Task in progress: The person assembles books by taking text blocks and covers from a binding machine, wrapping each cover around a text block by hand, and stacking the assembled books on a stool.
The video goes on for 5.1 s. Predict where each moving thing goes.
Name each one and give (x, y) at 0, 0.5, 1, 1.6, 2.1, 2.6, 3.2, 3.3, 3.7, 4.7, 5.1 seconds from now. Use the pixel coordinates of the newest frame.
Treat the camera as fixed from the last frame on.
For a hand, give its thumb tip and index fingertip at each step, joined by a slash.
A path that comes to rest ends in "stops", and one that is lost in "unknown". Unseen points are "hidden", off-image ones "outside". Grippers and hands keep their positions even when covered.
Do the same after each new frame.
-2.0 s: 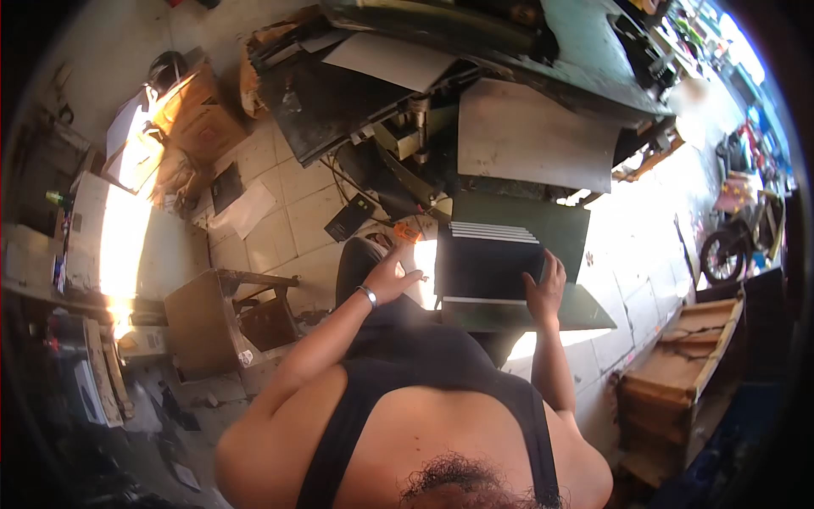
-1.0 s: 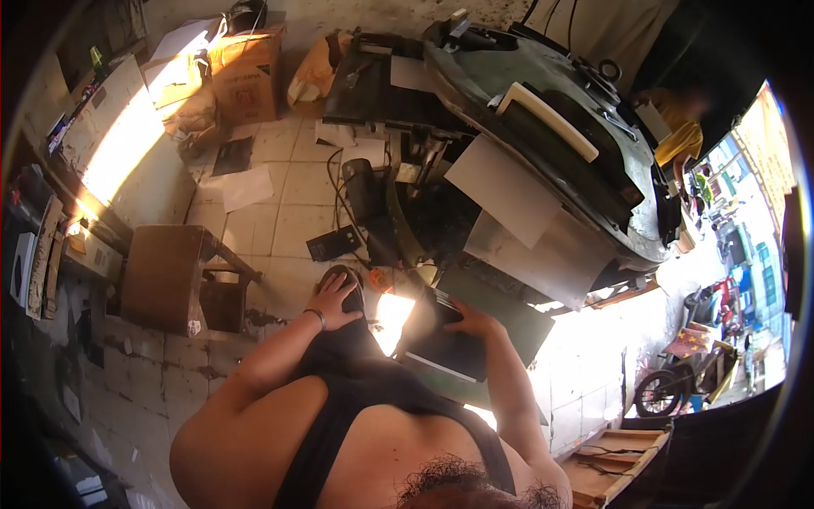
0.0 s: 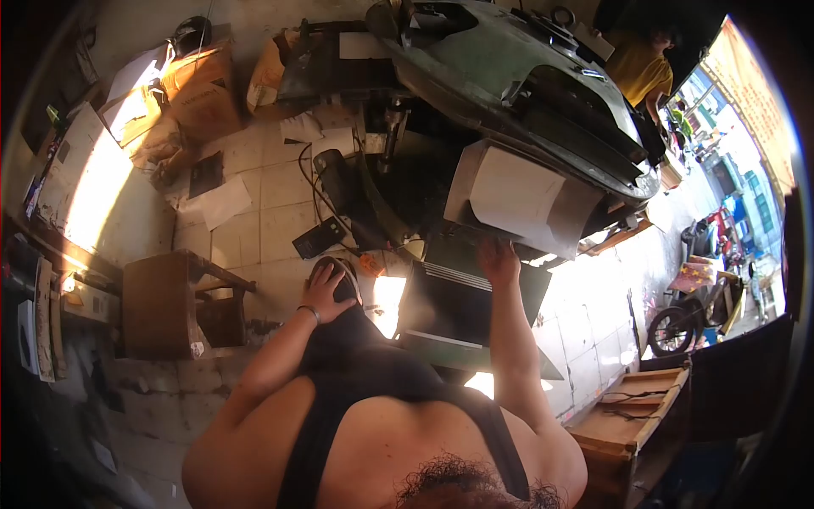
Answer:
black-covered book: (515, 193) (501, 237) (460, 309) (460, 315) (454, 314) stops
black-covered book: hidden hidden hidden hidden (362, 161) (362, 161) (362, 161) (362, 161) (362, 161) (500, 202) (452, 238)
left hand: (353, 303)/(342, 271) (351, 302)/(341, 271) (359, 297)/(350, 275) (413, 333)/(403, 326) (415, 336)/(404, 327) (414, 337)/(403, 327) (391, 309)/(376, 299) (370, 311)/(354, 285) (359, 313)/(346, 286) stops
right hand: (508, 240)/(497, 236) (523, 250)/(524, 246) (493, 331)/(510, 335) (488, 339)/(519, 318) (481, 333)/(519, 302) (450, 339)/(462, 292) (492, 242)/(506, 220) (508, 202)/(503, 190) (518, 140)/(506, 129) (522, 220)/(525, 216) (529, 240)/(528, 220)

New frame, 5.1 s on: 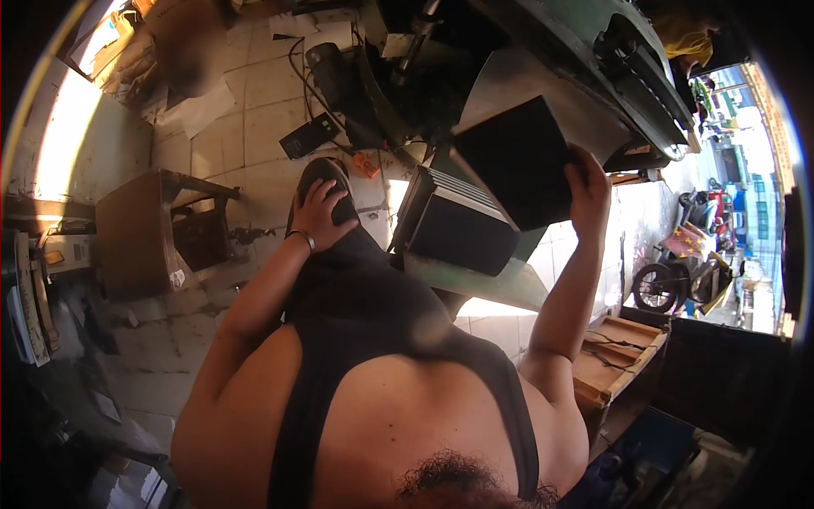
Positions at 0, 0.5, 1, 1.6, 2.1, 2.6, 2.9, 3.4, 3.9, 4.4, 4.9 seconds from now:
black-covered book: (516, 163) (470, 230) (474, 234) (462, 236) (462, 237) (457, 241) (449, 240) stops
black-covered book: hidden hidden outside outside outside outside outside outside (539, 148) (604, 172) (575, 186)
left hand: (352, 224)/(342, 193) (369, 224)/(357, 189) (425, 247)/(409, 231) (455, 209)/(458, 190) (451, 204)/(454, 198) (450, 204)/(452, 195) (425, 191)/(422, 172) (345, 200)/(336, 184) (342, 200)/(335, 185) (465, 215)/(470, 178) (474, 214)/(484, 194)
right hand: (565, 169)/(566, 148) (501, 244)/(524, 225) (487, 261)/(520, 242) (479, 217)/(487, 202) (510, 222)/(512, 218) (512, 222)/(517, 218) (512, 214)/(516, 209) (525, 182)/(541, 173) (523, 168)/(515, 159) (535, 176)/(529, 159) (516, 177)/(515, 163)

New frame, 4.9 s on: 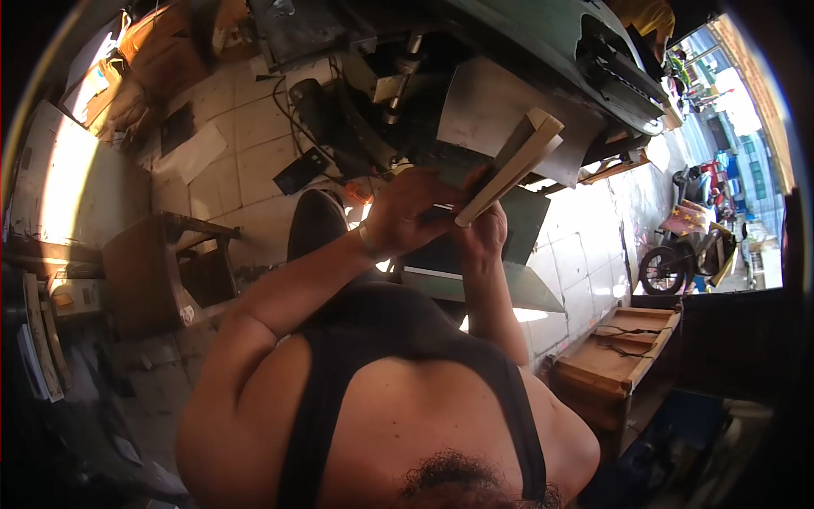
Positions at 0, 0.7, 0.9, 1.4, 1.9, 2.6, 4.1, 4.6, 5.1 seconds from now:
black-covered book: (511, 165) (494, 162) (461, 208) (460, 241) (465, 245) (444, 248) hidden hidden hidden
black-covered book: hidden hidden hidden (499, 58) (499, 58) (499, 58) (514, 156) (469, 155) (473, 151)
left hand: (455, 221)/(460, 200) (357, 166)/(373, 146) (357, 168)/(365, 156) (432, 217)/(433, 206) (426, 213)/(423, 204) (345, 230)/(333, 207) (469, 230)/(471, 177) (454, 218)/(467, 178) (454, 220)/(455, 187)
right hand: (494, 181)/(490, 168) (535, 191)/(535, 176) (510, 212)/(508, 187) (467, 226)/(471, 216) (519, 241)/(534, 232) (516, 83)/(504, 72) (508, 182)/(501, 168) (492, 182)/(478, 168) (483, 183)/(475, 166)

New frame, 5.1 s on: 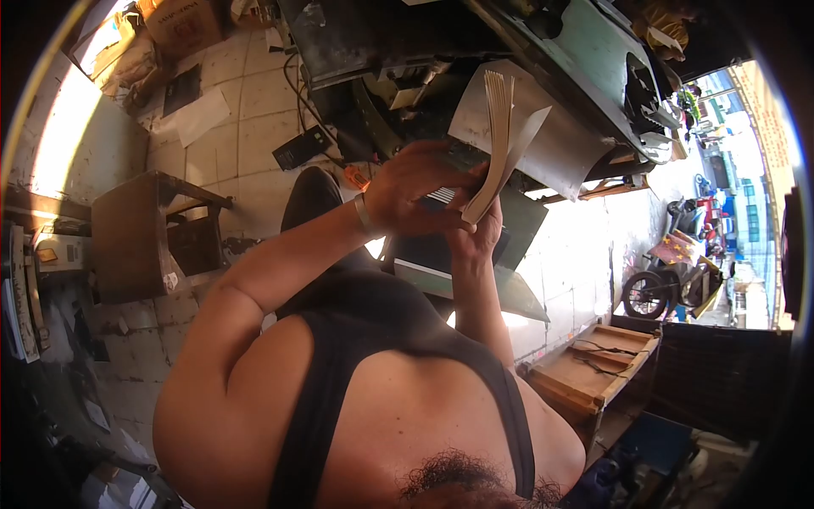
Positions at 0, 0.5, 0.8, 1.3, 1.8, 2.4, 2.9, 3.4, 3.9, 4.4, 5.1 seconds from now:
stack of black-covered books: (432, 244) (432, 244) (432, 244) (432, 244) (432, 244) (432, 244) (432, 244) (432, 244) (432, 244) (432, 244) (465, 230)
black-covered book: (500, 150) (517, 191) (460, 242) (478, 243) (459, 246) (452, 241) (452, 247) (460, 248) (494, 187) (456, 248) hidden
black-covered book: hidden hidden hidden (510, 76) (510, 76) (510, 76) (527, 144) (566, 204) (608, 282) (595, 284) (504, 249)
left hand: (465, 216)/(471, 184) (318, 106)/(339, 114) (375, 168)/(380, 173) (376, 202)/(377, 202) (423, 226)/(415, 184) (416, 205)/(422, 193) (423, 210)/(421, 206) (434, 188)/(435, 183) (418, 123)/(427, 123) (418, 233)/(405, 194) (423, 218)/(412, 202)
right hand: (494, 184)/(490, 166) (539, 218)/(543, 197) (485, 238)/(485, 216) (511, 265)/(526, 270) (473, 257)/(520, 248) (527, 148)/(511, 137) (525, 174)/(520, 166) (561, 252)/(558, 232) (589, 318)/(593, 299) (576, 321)/(582, 302) (489, 256)/(525, 247)

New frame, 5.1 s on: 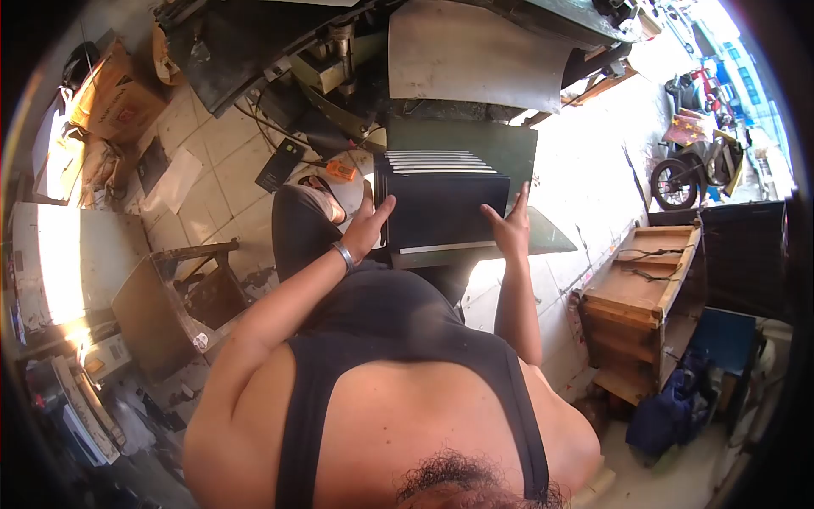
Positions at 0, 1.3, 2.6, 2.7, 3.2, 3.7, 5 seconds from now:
stack of black-covered books: (441, 188) (405, 185) (141, 335) (144, 339) (141, 338) (148, 338) (148, 338)
black-covered book: (445, 213) (395, 189) (134, 343) (138, 343) (134, 344) (90, 354) (126, 340)
left hand: (391, 194)/(380, 180) (373, 212)/(347, 168) (134, 381)/(143, 360) (137, 389)/(144, 382) (135, 365)/(118, 367) (108, 380)/(107, 376) (147, 335)/(128, 332)
right hand: (482, 204)/(519, 180) (449, 214)/(449, 188) (129, 269)/(126, 249) (173, 224)/(172, 205) (268, 177)/(263, 165) (230, 223)/(228, 200) (398, 7)/(386, 2)

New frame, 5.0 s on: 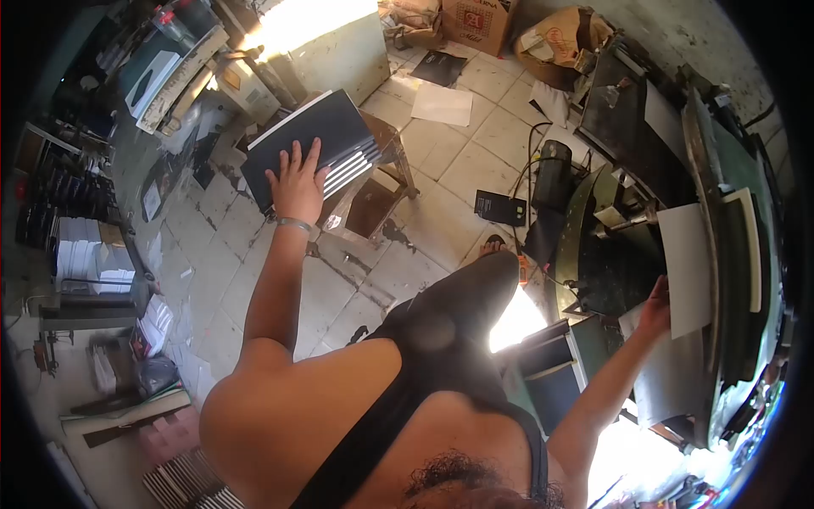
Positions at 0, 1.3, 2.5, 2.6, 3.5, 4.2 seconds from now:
black-covered book: (686, 268) (692, 358) (627, 389) (626, 385) (662, 423) (564, 395)
left hand: (324, 168)/(314, 141) (433, 229)/(440, 202) (569, 395)/(595, 389) (567, 397)/(592, 392) (560, 345)/(571, 329) (541, 359)/(549, 342)
right hand: (685, 292)/(686, 276) (705, 355)/(709, 341) (584, 403)/(599, 377) (583, 402)/(596, 375) (635, 459)/(653, 453) (584, 407)/(595, 398)

